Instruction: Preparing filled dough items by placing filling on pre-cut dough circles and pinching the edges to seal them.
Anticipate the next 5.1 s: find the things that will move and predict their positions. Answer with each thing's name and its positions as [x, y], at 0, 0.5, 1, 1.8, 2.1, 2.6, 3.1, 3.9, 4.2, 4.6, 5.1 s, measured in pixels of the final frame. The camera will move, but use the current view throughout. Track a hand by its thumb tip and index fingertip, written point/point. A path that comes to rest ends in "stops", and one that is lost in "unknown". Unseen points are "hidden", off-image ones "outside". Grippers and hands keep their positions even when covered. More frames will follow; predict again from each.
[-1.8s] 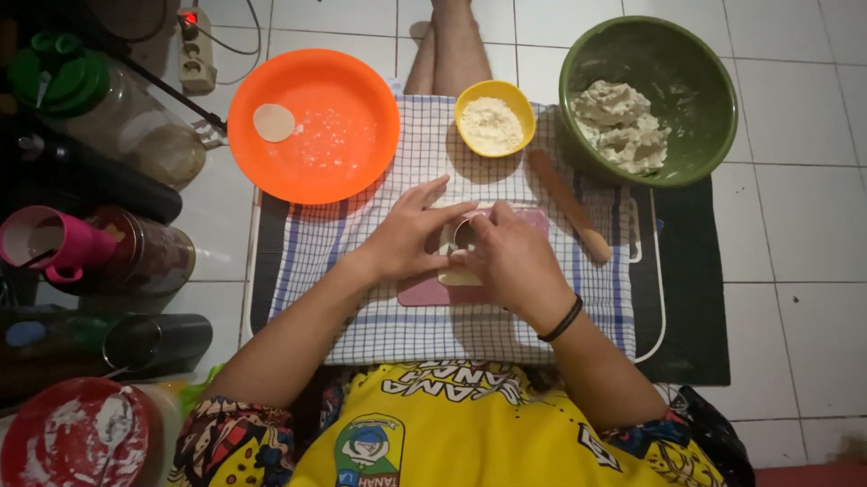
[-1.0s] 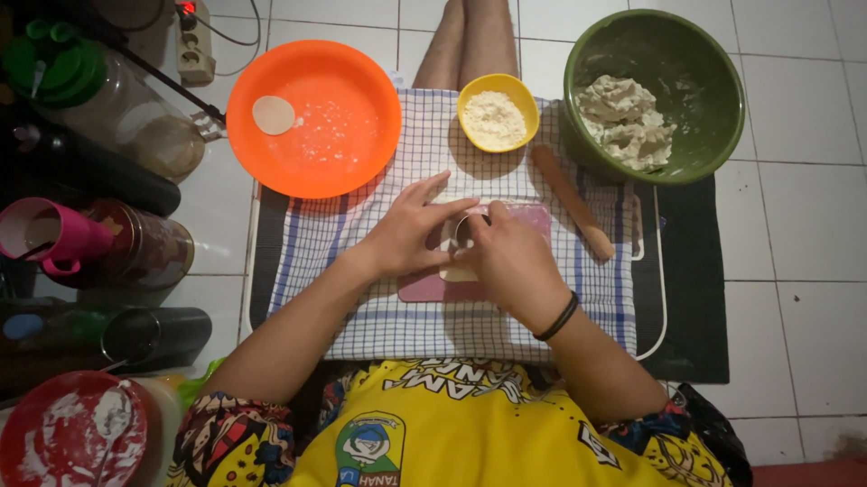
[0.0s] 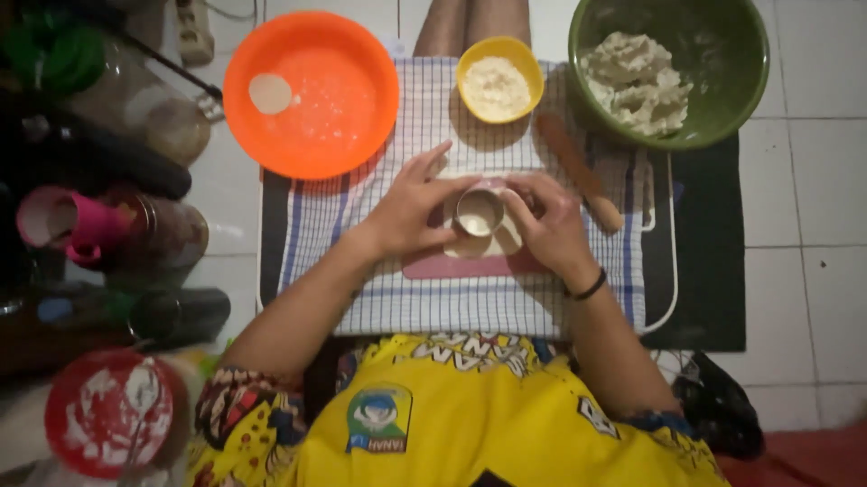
metal ring cutter: [478, 212] [475, 214] [473, 201] [431, 134] stops
rolled dough sheet: [484, 242] [483, 244] [481, 234] [472, 228] [472, 229] [476, 230] [477, 231] [473, 243] [477, 237] [477, 232] [481, 227]
left hand: [458, 240]/[472, 180] [477, 249]/[484, 186] [472, 227]/[458, 212] [427, 156]/[430, 143] [459, 191]/[467, 177] [463, 202]/[469, 183] [473, 223]/[478, 184] [468, 219]/[473, 212] [469, 219]/[472, 208] [469, 219]/[474, 210] [478, 208]/[479, 204]
right hand: [499, 195]/[502, 182] [504, 189]/[502, 185] [506, 190]/[506, 185] [494, 207]/[490, 198] [489, 208]/[486, 195] [503, 206]/[498, 195] [497, 205]/[499, 194] [491, 230]/[487, 212] [494, 211]/[492, 208] [496, 205]/[494, 205] [503, 198]/[499, 195]

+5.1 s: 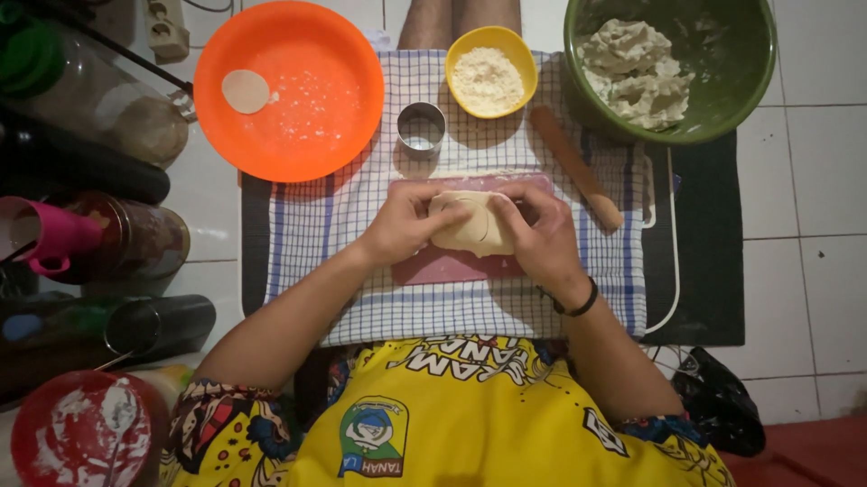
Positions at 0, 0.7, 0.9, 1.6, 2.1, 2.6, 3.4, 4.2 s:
rolled dough sheet: [471, 223] [460, 226] [461, 219] [470, 225] [466, 218] [445, 246] stops
round dough circle: hidden hidden hidden [497, 216] [499, 217] [471, 218] [334, 170] [215, 53]
left hand: [469, 208]/[470, 203] [468, 199]/[471, 204] [467, 202]/[470, 199] [474, 225]/[474, 229] [466, 219]/[459, 209] [468, 218]/[461, 216] [331, 169]/[326, 161] [199, 45]/[194, 44]
right hand: [495, 197]/[491, 194] [499, 192]/[499, 184] [481, 210]/[486, 203] [512, 211]/[509, 208] [505, 210]/[502, 208] [485, 210]/[482, 200] [354, 168]/[349, 156] [246, 55]/[240, 39]

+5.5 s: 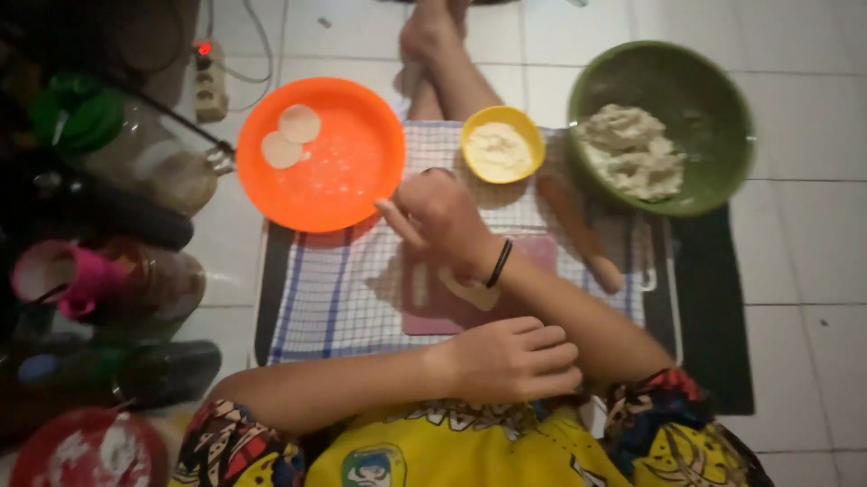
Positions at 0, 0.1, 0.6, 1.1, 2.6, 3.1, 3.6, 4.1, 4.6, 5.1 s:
rolled dough sheet: [469, 289] [469, 289] [469, 289] hidden [464, 259] [466, 247] [472, 242] [461, 239] stops
left hand: [551, 381]/[572, 370] [567, 372]/[572, 358] [575, 348]/[566, 335] [573, 355]/[571, 329] [471, 216]/[461, 233] [467, 196]/[455, 220] [472, 191]/[456, 218] [462, 194]/[455, 208] [452, 195]/[447, 207] [457, 186]/[448, 205]
right hand: [385, 204]/[408, 214] [394, 219]/[423, 232] [415, 233]/[436, 241] [411, 242]/[430, 250] [471, 271]/[474, 244] [472, 257]/[477, 231] [476, 240]/[475, 222] [473, 220]/[461, 201] [463, 208]/[459, 199] [468, 215]/[464, 206]

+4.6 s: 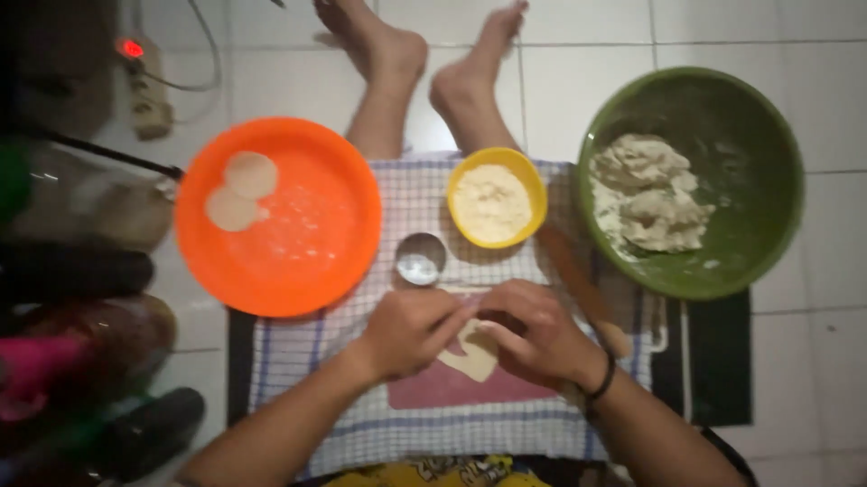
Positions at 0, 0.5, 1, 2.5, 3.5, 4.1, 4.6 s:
right hand: [480, 323]/[476, 308] [484, 319]/[480, 307] [486, 325]/[483, 309] [481, 342]/[480, 327] [484, 334]/[478, 321] [486, 327]/[479, 307] [475, 360]/[470, 323]

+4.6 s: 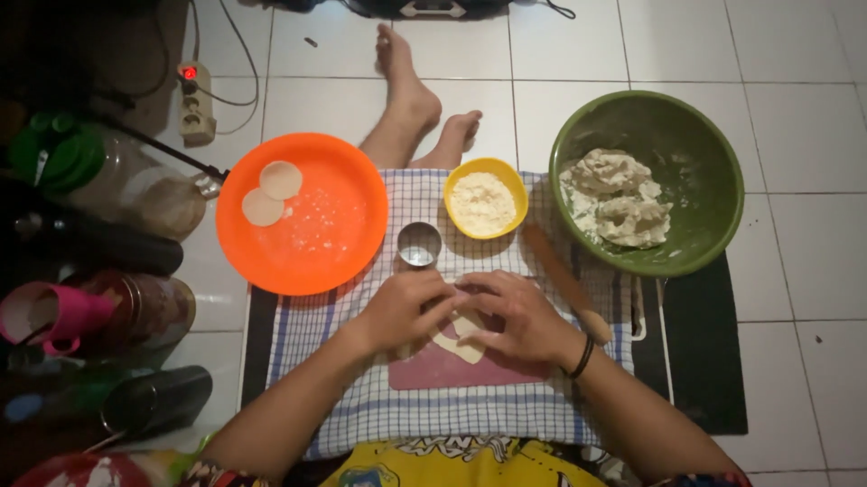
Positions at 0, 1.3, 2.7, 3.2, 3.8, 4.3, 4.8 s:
rolled dough sheet: [462, 337] [462, 335] [459, 335] [458, 335] [457, 337] [458, 336] [456, 301]
right hand: [462, 340]/[456, 305] [465, 348]/[462, 320] [467, 353]/[452, 308] [467, 353]/[455, 309] [466, 351]/[454, 308] [465, 322]/[461, 314] [459, 320]/[460, 297]

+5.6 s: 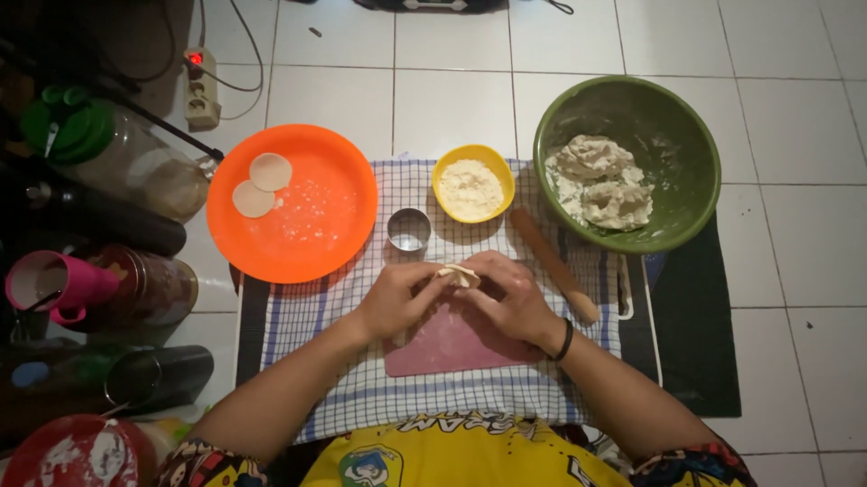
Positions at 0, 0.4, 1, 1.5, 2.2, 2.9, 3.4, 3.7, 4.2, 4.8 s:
left hand: [449, 284]/[456, 275] [447, 280]/[458, 274] [448, 282]/[455, 272] [453, 302]/[455, 271] [453, 294]/[446, 270] stops
right hand: [459, 291]/[457, 270] [466, 282]/[457, 275] [459, 286]/[462, 271] [471, 278]/[467, 269] [453, 297]/[447, 276] [465, 285]/[451, 264] [460, 294]/[451, 276] [459, 294]/[452, 275] [457, 298]/[446, 272] [466, 288]/[454, 277]

